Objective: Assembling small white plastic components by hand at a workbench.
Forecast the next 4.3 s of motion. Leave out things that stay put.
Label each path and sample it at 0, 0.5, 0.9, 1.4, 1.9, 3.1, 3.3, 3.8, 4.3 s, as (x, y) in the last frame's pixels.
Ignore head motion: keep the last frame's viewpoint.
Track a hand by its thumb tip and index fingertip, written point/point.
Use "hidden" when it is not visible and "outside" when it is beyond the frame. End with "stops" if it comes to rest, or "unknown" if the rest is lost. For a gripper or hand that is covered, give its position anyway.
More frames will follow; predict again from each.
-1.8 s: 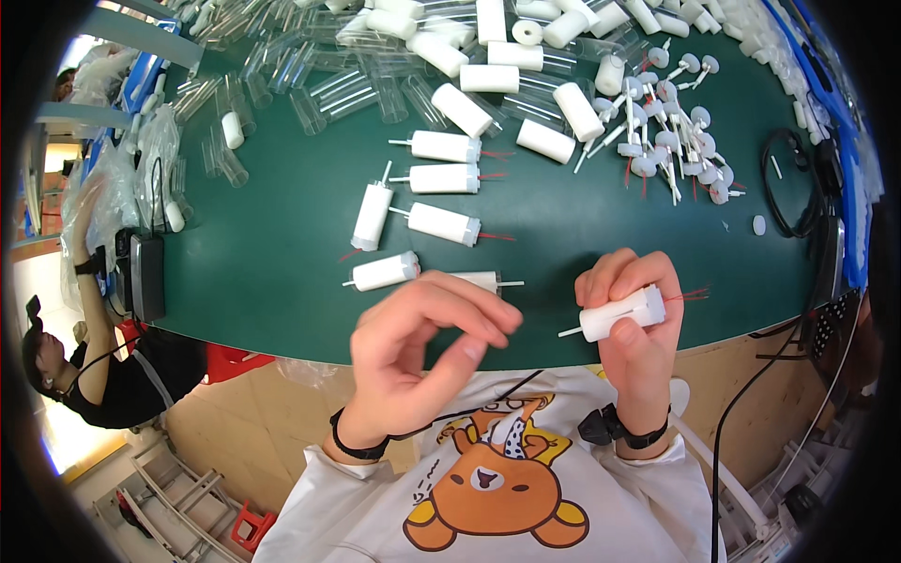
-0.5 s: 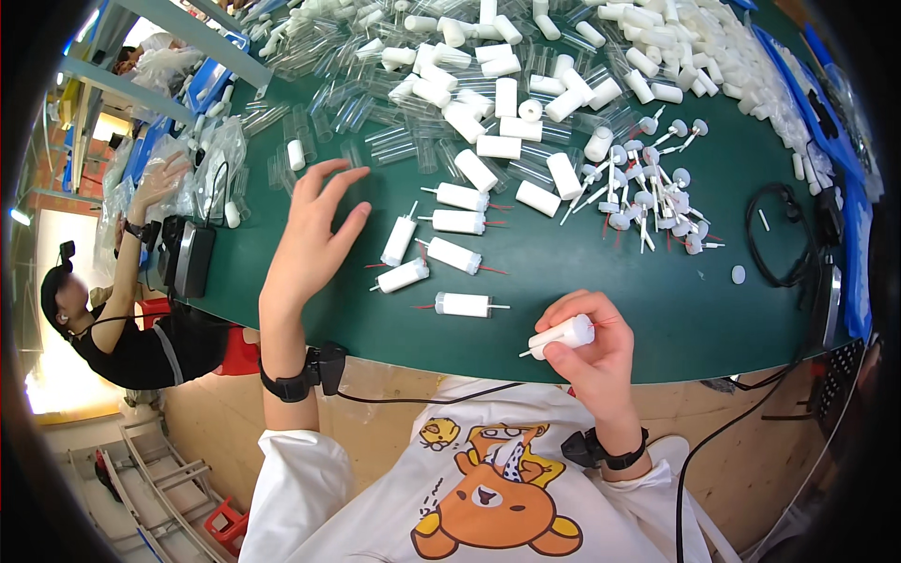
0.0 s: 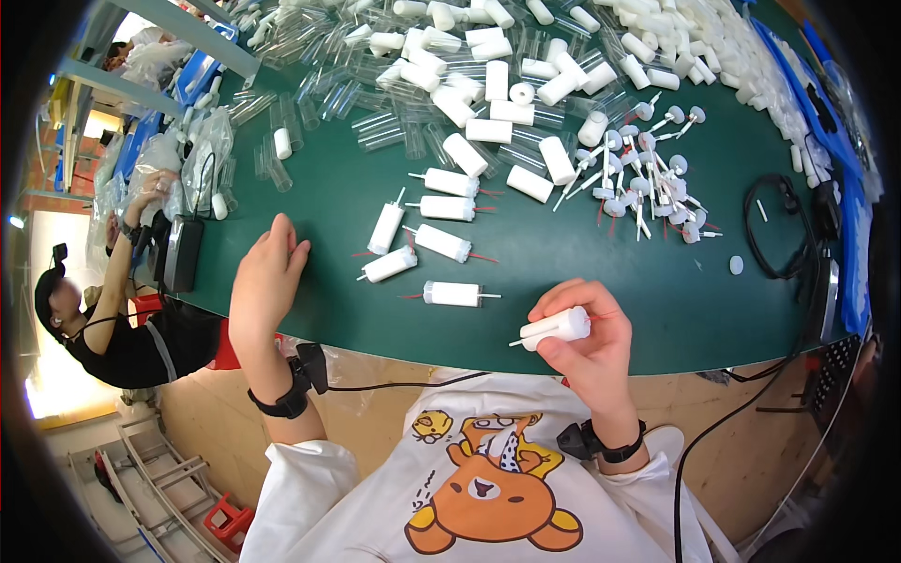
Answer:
white foam cylinder with wired cap: (555, 329) (599, 327) (602, 343) (611, 354) (594, 396) (560, 353) (558, 352) (552, 357) (502, 373)
clear plastic tube: (412, 206) (509, 300) (540, 331) (545, 351) (541, 393) (547, 364) (548, 364) (543, 367) (503, 366)
left hand: (305, 246)/(289, 243) (507, 331)/(532, 272) (548, 365)/(569, 307) (556, 389)/(564, 330) (550, 438)/(566, 387) (548, 327)/(586, 338) (548, 330)/(591, 326) (548, 337)/(585, 339) (518, 353)/(527, 385)
right hand: (533, 347)/(550, 310) (565, 353)/(589, 310) (573, 364)/(590, 325) (582, 377)/(594, 334) (568, 442)/(576, 381) (594, 355)/(598, 316) (581, 345)/(590, 321) (572, 359)/(581, 337) (597, 413)/(585, 353)

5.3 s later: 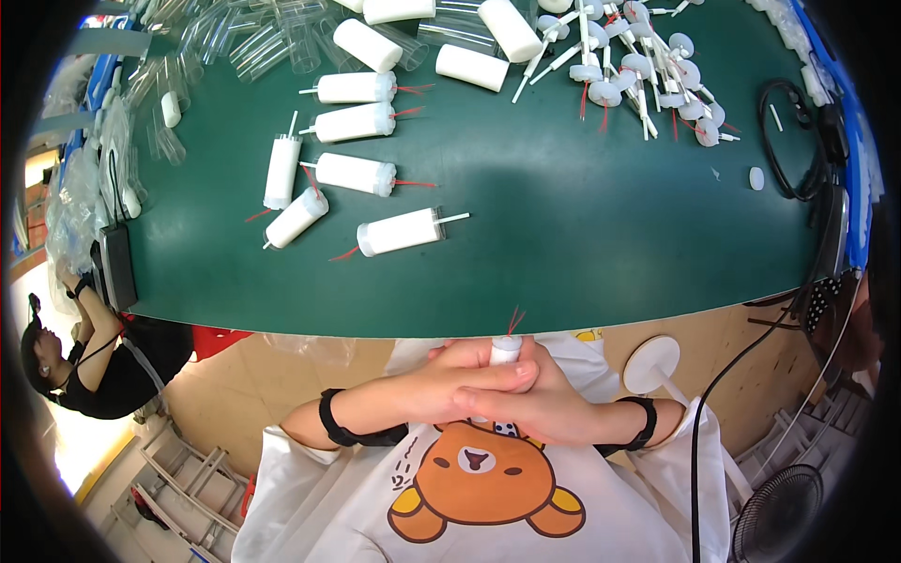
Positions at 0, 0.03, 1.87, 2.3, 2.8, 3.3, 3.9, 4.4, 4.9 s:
white foam cylinder with wired cap: (504, 358) (504, 358) (544, 334) (555, 340) (552, 352) (512, 388) (511, 351) (521, 318) (519, 317)
clear plastic tube: (503, 362) (503, 363) hidden (546, 349) (547, 358) (508, 395) (510, 354) hidden hidden
left hand: (519, 360)/(528, 376) (519, 360)/(529, 376) (566, 341)/(568, 361) (582, 374)/(609, 342) (571, 364)/(594, 330) (528, 414)/(540, 393) (536, 354)/(541, 361) (553, 308)/(553, 322) (541, 313)/(544, 326)
right hand: (468, 394)/(452, 357) (466, 396)/(450, 358) (570, 337)/(454, 309) (597, 290)/(476, 293) (563, 333)/(444, 349) (514, 413)/(477, 366) (479, 390)/(474, 342) (506, 342)/(493, 311) (502, 343)/(491, 326)

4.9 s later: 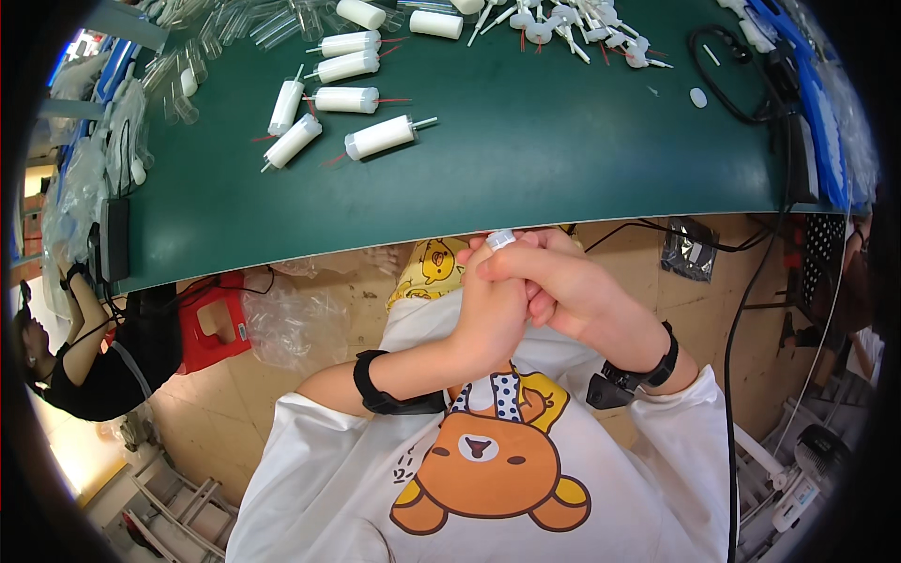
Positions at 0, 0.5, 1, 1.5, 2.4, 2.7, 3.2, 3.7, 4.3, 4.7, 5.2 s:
white foam cylinder with wired cap: (501, 243) (498, 246) (500, 289) (463, 107) (461, 114) (461, 122) (431, 123) (452, 126) (403, 133) (303, 31) (275, 28)
clear plastic tube: hidden hidden (502, 308) (460, 126) (460, 125) (459, 136) (446, 128) (466, 128) (419, 141) (301, 34) (273, 31)
left hand: (524, 245)/(528, 257) (514, 254)/(525, 274) (538, 355)/(567, 294) (404, 142)/(577, 154) (452, 136)/(470, 96) (405, 98)/(522, 113) (430, 158)/(429, 72) (461, 177)/(435, 109) (438, 149)/(398, 92) (386, 142)/(374, 85) (475, 194)/(481, 169)
right hand: (486, 261)/(475, 254) (464, 256)/(464, 251) (481, 439)/(516, 186) (466, 362)/(501, 26) (443, 229)/(475, 52) (454, 260)/(511, 62) (501, 195)/(522, 122) (518, 179)/(533, 121) (462, 181)/(458, 144) (583, 46)/(595, 41) (588, 45)/(580, 21)

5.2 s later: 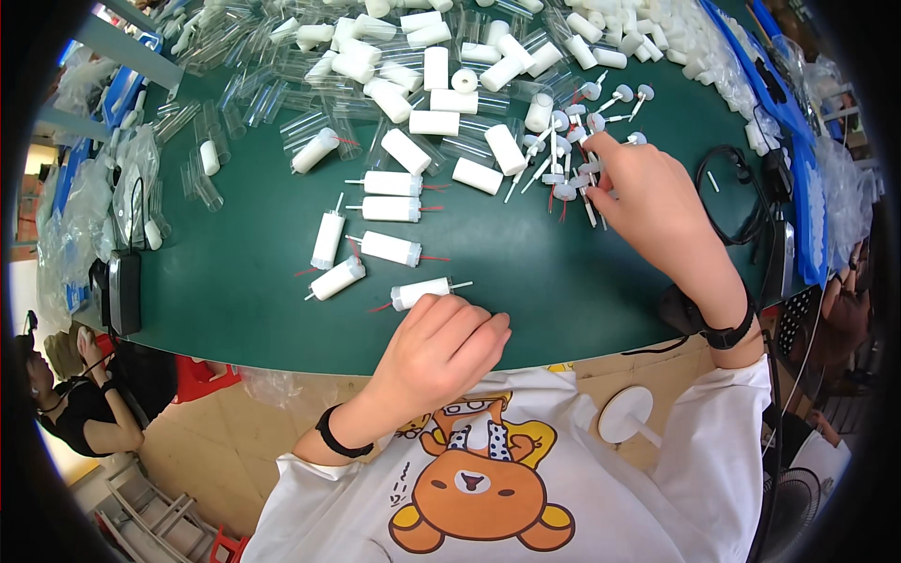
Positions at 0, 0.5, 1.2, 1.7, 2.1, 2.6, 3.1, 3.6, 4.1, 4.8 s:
white foam cylinder: (539, 113) (539, 113) (528, 186) (512, 268) (500, 285) (501, 291) (518, 300) (516, 301) (519, 302) (523, 330)
round cap with stem and red wires: (590, 90) (585, 101) (533, 100) (538, 362) (584, 327) (570, 272) (581, 267) (564, 265) (557, 295) (533, 317)
left hand: (492, 334)/(502, 323) (500, 332)/(505, 322) (498, 338)/(504, 327) (476, 287)/(493, 213) (474, 274)/(506, 241) (495, 289)/(505, 245) (519, 308)/(528, 263) (515, 309)/(518, 261) (522, 310)/(521, 263) (517, 329)/(527, 293)
right hand: (605, 190)/(604, 163) (587, 114)/(589, 95) (541, 113)/(535, 105) (548, 371)/(530, 345) (572, 349)/(567, 306) (614, 285)/(553, 243) (593, 264)/(550, 243) (591, 268)/(555, 244) (560, 306)/(550, 273) (528, 334)/(529, 302)

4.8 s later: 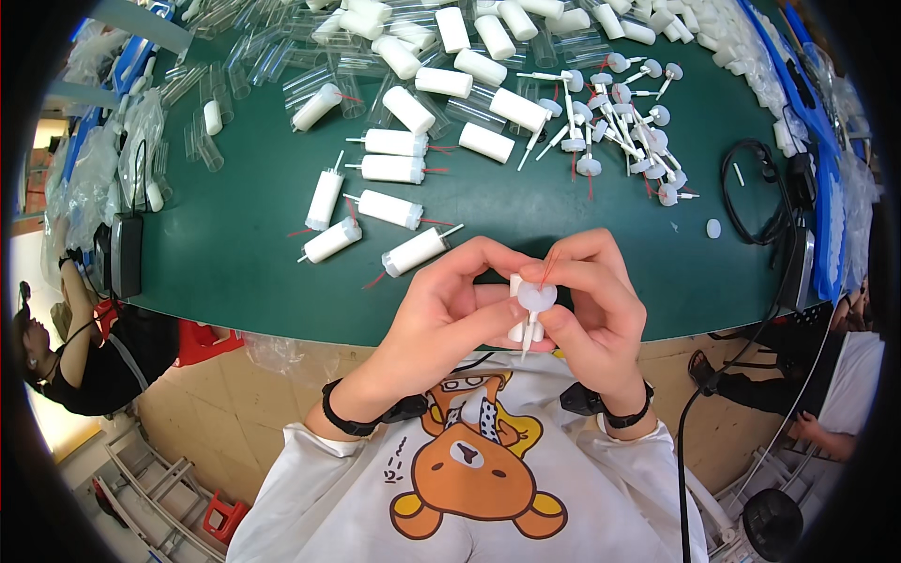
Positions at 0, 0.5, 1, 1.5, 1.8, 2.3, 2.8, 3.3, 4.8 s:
white foam cylinder: (524, 310) (523, 302) (530, 309) (552, 310) (600, 259) (580, 259) (572, 262) (575, 265) (567, 338)
round cap with stem and red wires: (536, 296) (535, 274) (548, 282) (569, 299) (633, 251) (611, 249) (604, 253) (609, 266) (609, 335)
clear plastic tube: (379, 107) (379, 107) (379, 107) (379, 107) (379, 107) (379, 107) (373, 116) (350, 134) (505, 342)
left hand: (517, 307)/(532, 269) (525, 309)/(529, 262) (524, 313)/(515, 250) (532, 326)/(508, 327) (428, 264)/(435, 248) (389, 180)/(369, 142) (431, 179)/(399, 132) (375, 172)/(335, 146) (514, 358)/(522, 317)
right hand: (530, 315)/(533, 278) (531, 296)/(529, 256) (560, 295)/(547, 265) (534, 343)/(533, 265) (596, 273)/(602, 237) (572, 273)/(585, 237) (562, 277)/(578, 238) (557, 285)/(583, 239) (543, 371)/(560, 323)

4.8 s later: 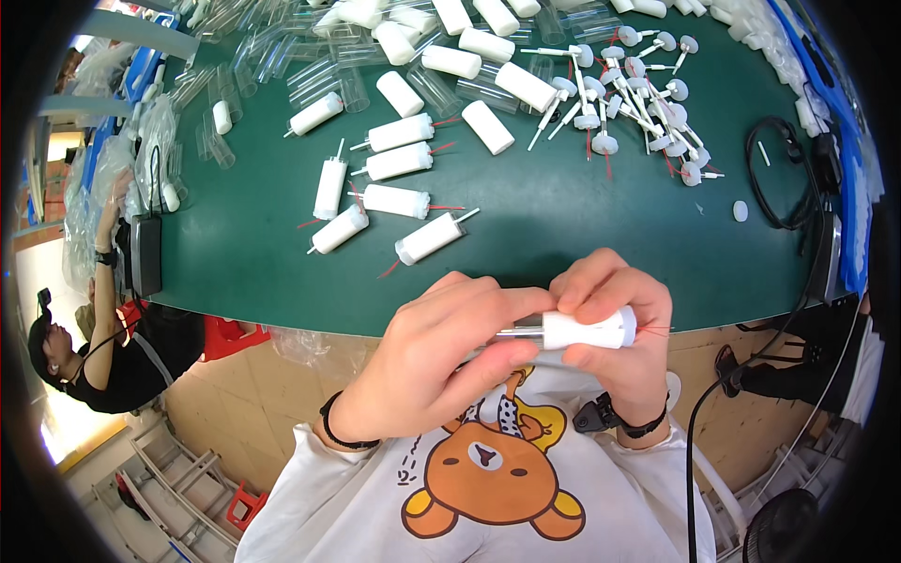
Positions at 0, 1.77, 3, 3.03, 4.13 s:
white foam cylinder: (581, 329) (551, 320) (527, 341) (527, 341) (524, 325)
round cap with stem and red wires: (626, 327) (558, 298) (537, 309) (536, 310) (539, 297)
clear plastic tube: (512, 334) (547, 353) (526, 346) (526, 346) (522, 328)
left hand: (525, 350)/(535, 306) (545, 317)/(586, 293) (546, 281)/(586, 259) (545, 278)/(585, 257) (493, 242)/(562, 286)
right hand: (555, 364)/(573, 313) (561, 324)/(565, 283) (528, 305)/(480, 296) (527, 304)/(482, 295) (554, 293)/(495, 277)

